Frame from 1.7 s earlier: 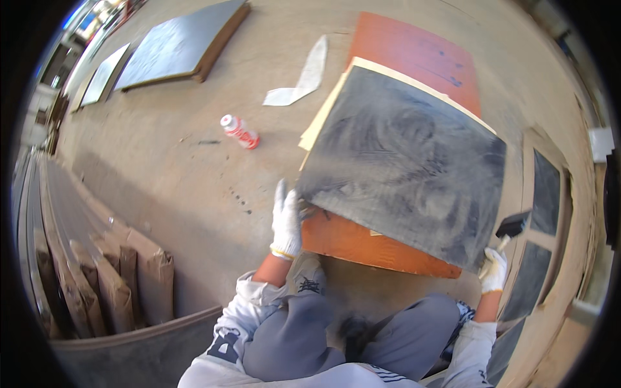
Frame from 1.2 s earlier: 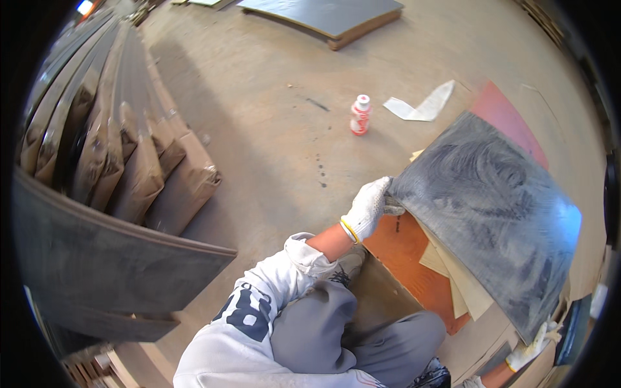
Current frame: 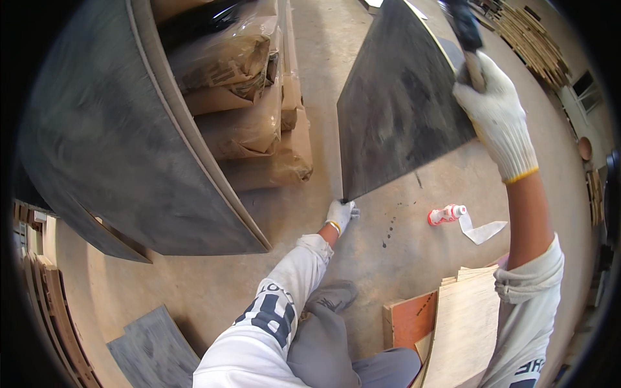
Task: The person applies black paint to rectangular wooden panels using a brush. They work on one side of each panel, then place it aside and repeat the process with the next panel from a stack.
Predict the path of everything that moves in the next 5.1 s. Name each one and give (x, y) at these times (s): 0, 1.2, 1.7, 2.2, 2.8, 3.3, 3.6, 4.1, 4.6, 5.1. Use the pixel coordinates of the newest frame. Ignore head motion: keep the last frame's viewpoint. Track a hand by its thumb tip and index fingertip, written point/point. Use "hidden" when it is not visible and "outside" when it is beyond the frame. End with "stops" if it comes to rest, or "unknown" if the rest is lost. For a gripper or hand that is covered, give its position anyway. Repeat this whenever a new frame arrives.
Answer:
black-painted panel with a gray-brown stickered back: (398, 105) (350, 89) (305, 118) (396, 168) stops
wide paintbrush with a wooden handle: (468, 37) (358, 16) (292, 13) (464, 174) (442, 359) outside outside outside outside outside
pale wood-grain panel: (466, 330) (466, 330) (466, 330) (466, 330) (466, 330) (457, 368) (451, 377) (448, 378) (459, 376) (465, 377)
left hand: (353, 200)/(355, 202) (353, 173)/(336, 170) (341, 174)/(331, 173) (349, 195)/(330, 192) (434, 277)/(446, 258) (419, 285)/(435, 268) (408, 293)/(424, 275) (405, 288)/(423, 270) (403, 292)/(421, 275) (408, 295)/(425, 277)
right hand: (462, 86)/(460, 70) (336, 42)/(353, 47) (282, 59)/(300, 55) (432, 201)/(435, 198) (425, 376)/(436, 376) outside outside outside outside outside

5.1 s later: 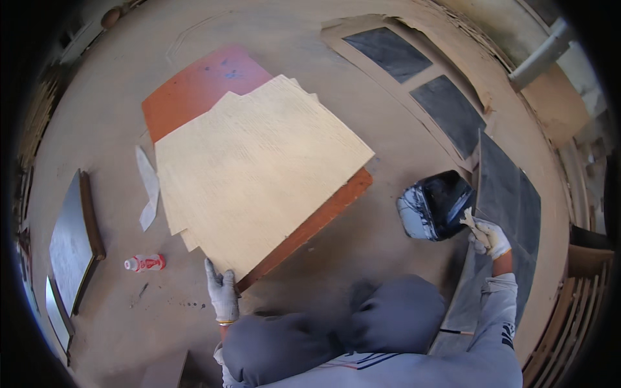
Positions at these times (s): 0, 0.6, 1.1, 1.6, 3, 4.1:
wide paintbrush with a wooden handle: (463, 213) (465, 208) (280, 153) (290, 112) (286, 128) (334, 167)
pale wood-grain panel: (258, 173) (250, 178) (218, 187) (200, 184) (229, 172) (241, 178)
left hand: (228, 272)/(205, 259) (230, 273)/(210, 259) (243, 270)/(217, 257) (248, 277)/(224, 261) (242, 279)/(220, 265) (240, 281)/(221, 267)
right hand: (478, 221)/(468, 218) (480, 232)/(469, 221) (310, 176)/(300, 159) (306, 124)/(300, 112) (300, 140)/(300, 131) (355, 187)/(346, 173)

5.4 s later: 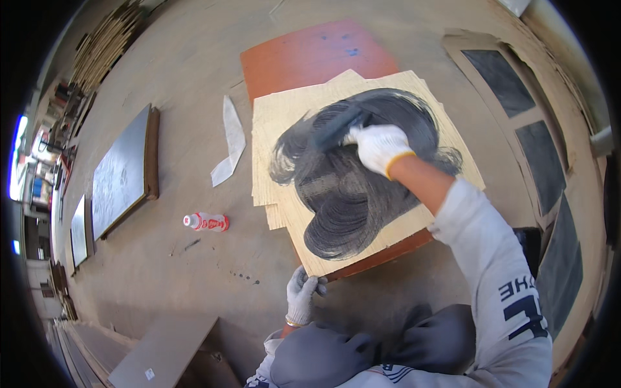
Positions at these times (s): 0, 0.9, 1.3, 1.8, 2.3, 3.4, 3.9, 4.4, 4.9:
wide paintbrush with a wooden handle: (342, 129) (447, 174) (428, 135) (436, 136) (443, 214) (391, 154) (389, 120) (398, 81) (399, 77)
pale wood-grain panel: (361, 170) (359, 165) (362, 161) (369, 162) (369, 167) (370, 166) (366, 162) stops
right hand: (360, 139)/(354, 139) (461, 200)/(459, 191) (447, 157)/(442, 150) (459, 155)/(451, 152) (459, 244)/(456, 225) (412, 169)/(406, 160) (402, 136)/(396, 131) (405, 96)/(403, 87) (409, 89)/(407, 84)

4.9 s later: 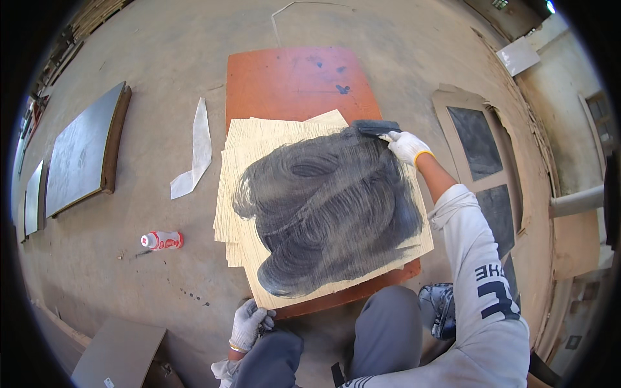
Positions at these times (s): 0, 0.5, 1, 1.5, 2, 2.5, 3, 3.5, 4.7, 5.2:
wide paintbrush with a wooden handle: (379, 130) (382, 130) (382, 127) (368, 149) (350, 141) (319, 140) (320, 135) (270, 151) (249, 168) (248, 178)
pale wood-grain panel: (328, 209) (327, 213) (323, 214) (313, 217) (315, 214) (306, 214) (303, 212) (305, 210) (299, 211) (295, 215)
right hand: (385, 146)/(384, 138) (395, 144)/(393, 133) (398, 142)/(395, 132) (384, 164)/(383, 150) (365, 158)/(363, 142) (331, 156)/(330, 148) (331, 154)/(328, 152) (280, 165)/(285, 162) (280, 162)/(261, 162) (276, 175)/(261, 171)

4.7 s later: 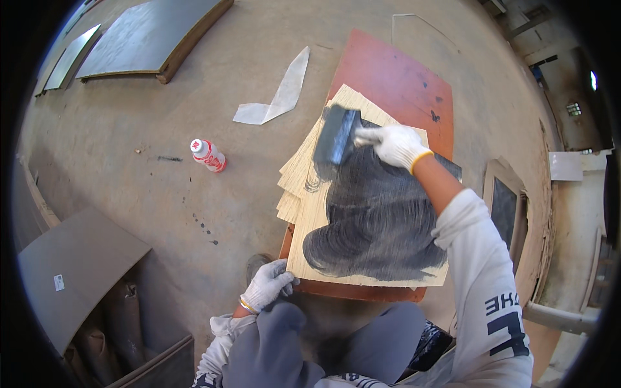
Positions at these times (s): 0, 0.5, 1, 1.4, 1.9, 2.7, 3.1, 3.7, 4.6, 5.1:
wide paintbrush with a wooden handle: (343, 136) (338, 144) (351, 175) (345, 179) (340, 153) (317, 176) (310, 207) (327, 214) (349, 209) (327, 220)
pale wood-grain panel: (376, 199) (372, 201) (371, 199) (372, 204) (375, 203) (374, 183) (364, 191) stops
left hand: (291, 275)/(296, 267) (290, 276)/(296, 267) (289, 275)/(294, 266) (289, 274)/(293, 265) (290, 274)/(294, 264) (278, 242)/(280, 230) (249, 259)/(248, 246) (245, 262)/(243, 248) stops
right hand: (376, 147)/(356, 137) (367, 156)/(353, 145) (383, 184)/(373, 171) (378, 183)/(366, 177) (372, 164)/(361, 158) (347, 188)/(335, 179) (342, 216)/(332, 204) (361, 229)/(352, 211) (381, 183)/(381, 179) (336, 187)/(336, 179)

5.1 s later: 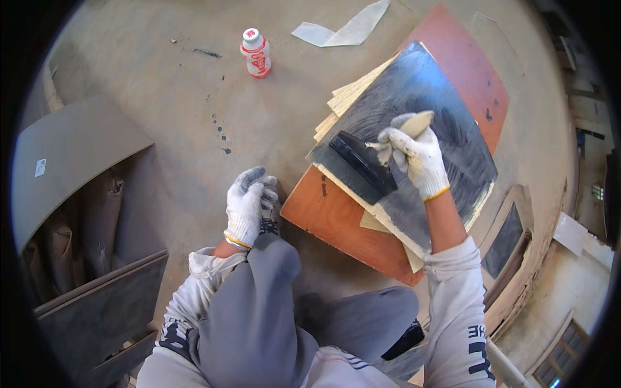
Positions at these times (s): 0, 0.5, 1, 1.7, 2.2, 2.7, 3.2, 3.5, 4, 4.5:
wide paintbrush with a wooden handle: (367, 162) (358, 169) (377, 181) (407, 216) (417, 225) (431, 239) (430, 244) (442, 249) (444, 229) (458, 234)
left hand: (258, 185)/(260, 169) (261, 185)/(262, 170) (259, 185)/(260, 170) (260, 185)/(260, 170) (258, 185)/(259, 170) (251, 171)/(250, 152) (306, 148)/(307, 125) (414, 186)/(430, 173) (461, 191)/(474, 204) (449, 223)/(456, 225)
right hand: (390, 130)/(392, 123) (385, 142)/(388, 135) (399, 160)/(401, 154) (423, 195)/(424, 188) (432, 209)/(435, 201) (447, 224)/(448, 214) (444, 226)/(446, 218) (457, 230)/(458, 221) (468, 247)/(475, 234) (412, 367)/(424, 357)

